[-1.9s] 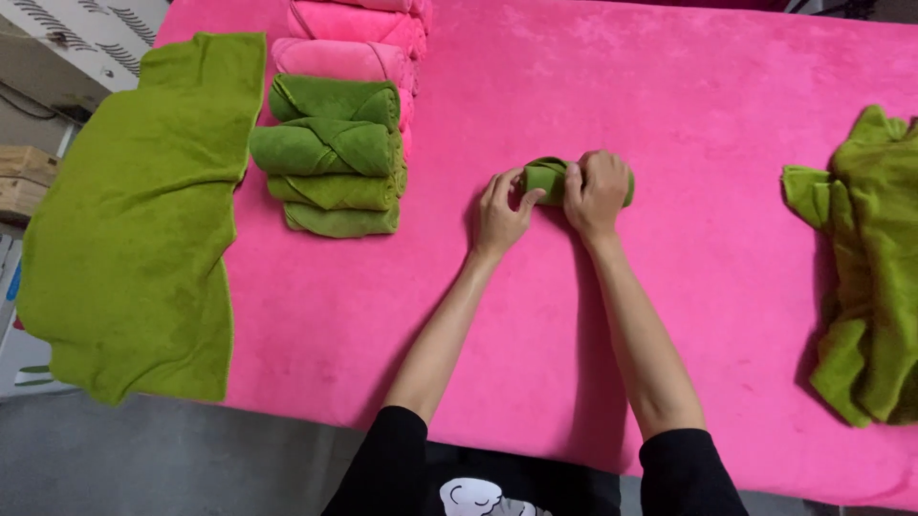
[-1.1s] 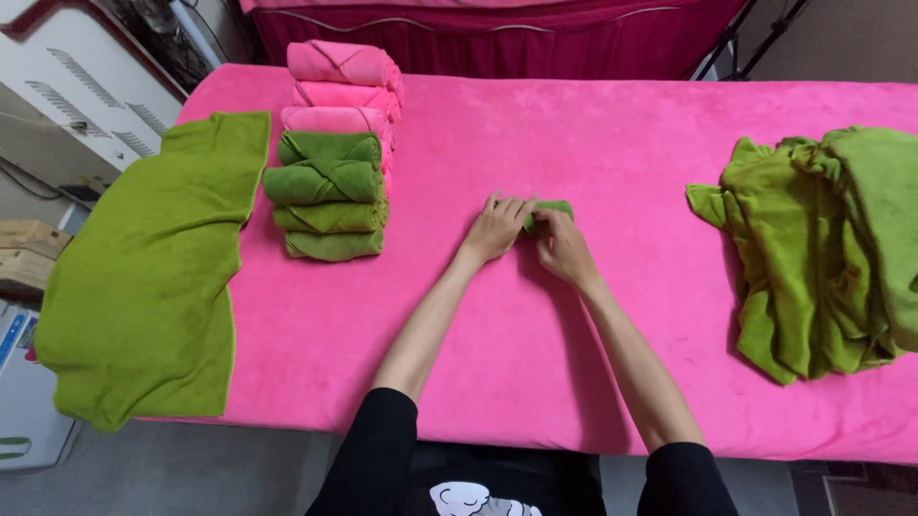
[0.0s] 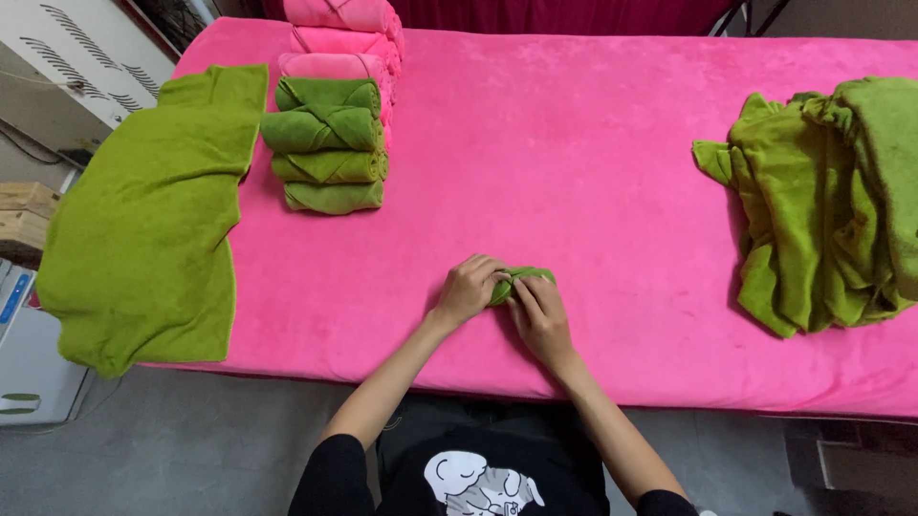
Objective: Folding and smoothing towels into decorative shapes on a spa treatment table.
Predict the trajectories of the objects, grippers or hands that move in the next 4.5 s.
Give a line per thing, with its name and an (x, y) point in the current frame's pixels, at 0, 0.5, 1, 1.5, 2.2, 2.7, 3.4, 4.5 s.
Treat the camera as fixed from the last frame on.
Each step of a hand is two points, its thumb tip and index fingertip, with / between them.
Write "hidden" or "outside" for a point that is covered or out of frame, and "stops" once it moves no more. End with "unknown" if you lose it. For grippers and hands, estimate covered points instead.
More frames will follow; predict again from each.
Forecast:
left hand: (507, 273)/(509, 273) (510, 300)/(507, 295) (506, 297)/(507, 294) (519, 275)/(520, 270) (510, 270)/(510, 270) (496, 287)/(511, 281) (516, 279)/(529, 273) (518, 309)/(520, 278)
right hand: (509, 297)/(513, 279) (515, 295)/(524, 274) (520, 294)/(519, 288) (526, 277)/(528, 270) (525, 282)/(527, 271) (524, 285)/(523, 273) (528, 283)/(527, 269) (529, 284)/(533, 262)

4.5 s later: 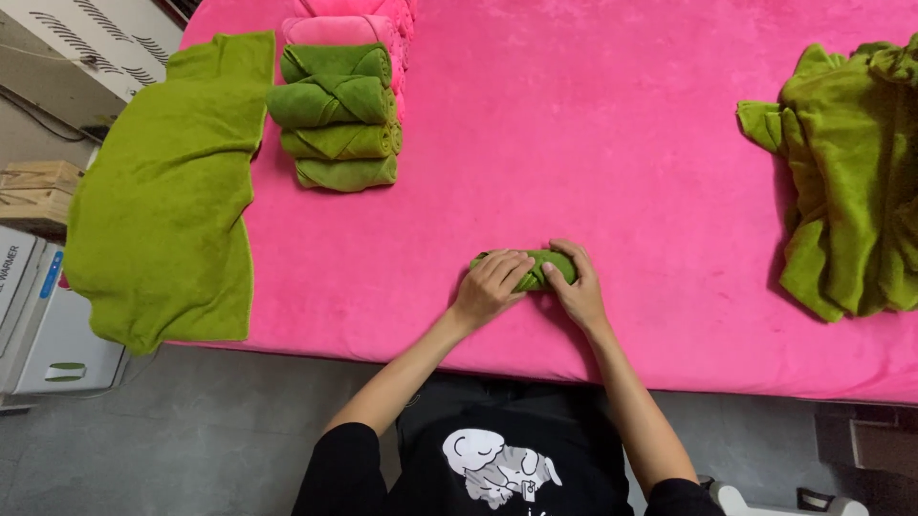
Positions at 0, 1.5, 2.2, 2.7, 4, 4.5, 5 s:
left hand: (532, 290)/(534, 259) (532, 287)/(533, 261) (531, 288)/(531, 260) (531, 293)/(512, 247) (480, 267)/(512, 256) (524, 293)/(531, 256) (531, 282)/(537, 262)
right hand: (544, 265)/(549, 241) (568, 269)/(559, 252) (561, 272)/(562, 254) (546, 275)/(556, 253) (552, 278)/(534, 266) (554, 275)/(547, 258) (538, 282)/(549, 258)

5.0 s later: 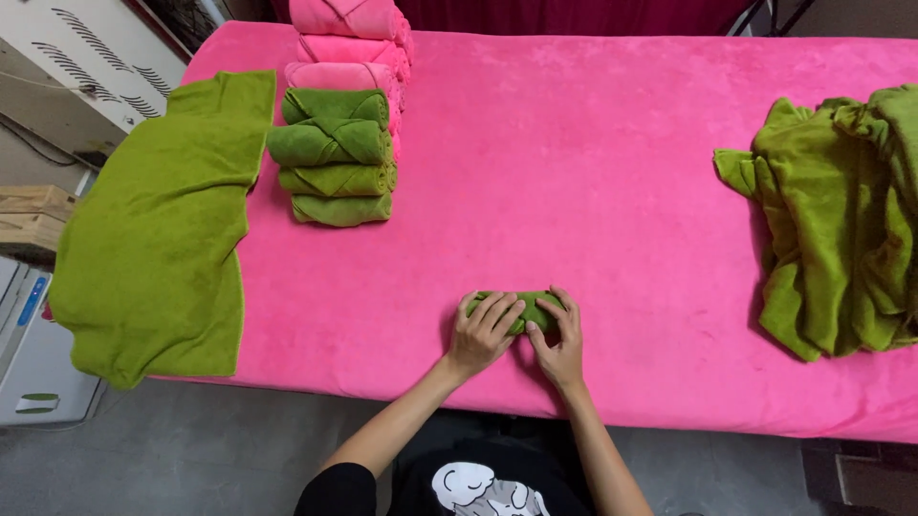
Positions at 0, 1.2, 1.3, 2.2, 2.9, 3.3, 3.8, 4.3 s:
rolled green towel: (515, 312) (516, 313) (517, 312) (516, 316) (532, 317) (530, 287) (528, 263) (527, 262)
left hand: (520, 321)/(526, 302) (517, 324)/(524, 307) (518, 324)/(524, 307) (521, 332)/(531, 309) (508, 270)/(513, 254) (467, 237)/(481, 234) (469, 233)/(477, 231) (502, 274)/(493, 232)
right hand: (527, 321)/(538, 298) (535, 320)/(540, 299) (535, 320)/(542, 298) (541, 325)/(552, 299) (515, 342)/(525, 318) (507, 288)/(523, 266) (512, 245)/(522, 253) (512, 240)/(523, 253)

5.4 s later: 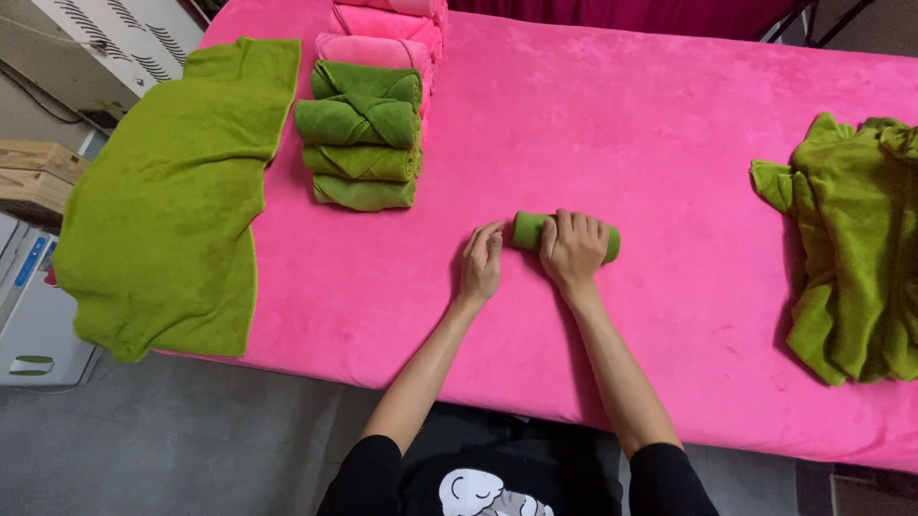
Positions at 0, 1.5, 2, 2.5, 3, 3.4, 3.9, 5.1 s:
rolled green towel: (567, 236) (560, 216) (560, 202) (559, 194) (559, 233) (553, 243) (551, 242) (537, 275)
left hand: (496, 233)/(504, 223) (501, 230)/(495, 213) (502, 225)/(498, 212) (506, 225)/(503, 212) (531, 243)/(507, 200) (534, 256)/(523, 216) (513, 245)/(505, 216) (510, 259)/(504, 245)
right hand: (546, 220)/(558, 212) (540, 200)/(550, 201) (535, 189)/(551, 188) (537, 172)/(551, 187) (528, 200)/(548, 224) (541, 243)/(547, 220) (528, 237)/(544, 219) (580, 260)/(582, 247)

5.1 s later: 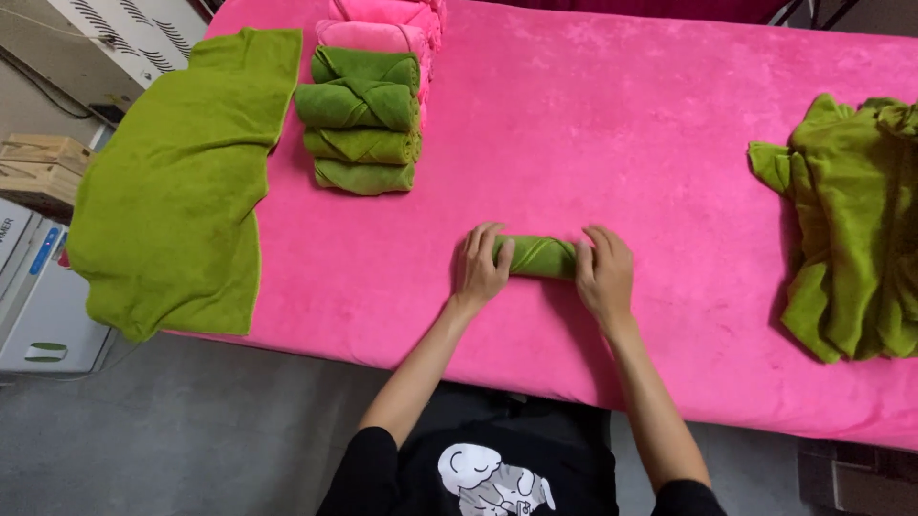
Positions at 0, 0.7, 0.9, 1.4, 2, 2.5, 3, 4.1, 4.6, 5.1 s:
rolled green towel: (539, 257) (546, 248) (549, 240) (549, 222) (542, 220) (542, 233) (542, 236) (541, 270) (545, 261) (546, 215)
left hand: (512, 240)/(506, 227) (518, 223)/(514, 228) (513, 229)/(516, 216) (508, 217)/(511, 201) (517, 217)/(524, 199) (509, 209)/(514, 201) (525, 234)/(517, 206) (526, 287)/(522, 248) (555, 290)/(553, 252) (567, 247)/(581, 196)
right hand: (582, 241)/(584, 227) (521, 260)/(536, 234) (526, 240)/(542, 216) (529, 208)/(542, 213) (563, 242)/(580, 200) (566, 247)/(586, 210) (567, 252)/(583, 220) (555, 267)/(571, 251) (629, 256)/(612, 243) (646, 251)/(628, 239)

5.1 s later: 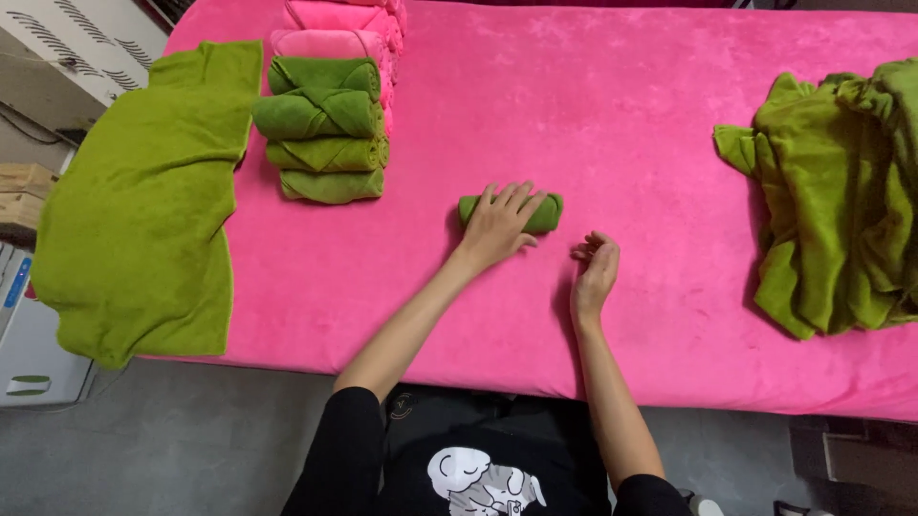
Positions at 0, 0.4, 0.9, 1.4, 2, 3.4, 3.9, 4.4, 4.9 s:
rolled green towel: (511, 214) (512, 192) (496, 179) (358, 215) (314, 213) (305, 216) stops
left hand: (536, 244)/(545, 192) (533, 227)/(538, 167) (517, 205)/(529, 156) (387, 236)/(392, 195) (340, 230)/(347, 190) (336, 230)/(348, 192) (335, 229)/(333, 189) stops
right hand: (611, 243)/(593, 232) (597, 239)/(594, 230) (586, 239)/(591, 230) (571, 245)/(577, 235) (564, 246)/(571, 235) (561, 243)/(564, 234) outside outside outside

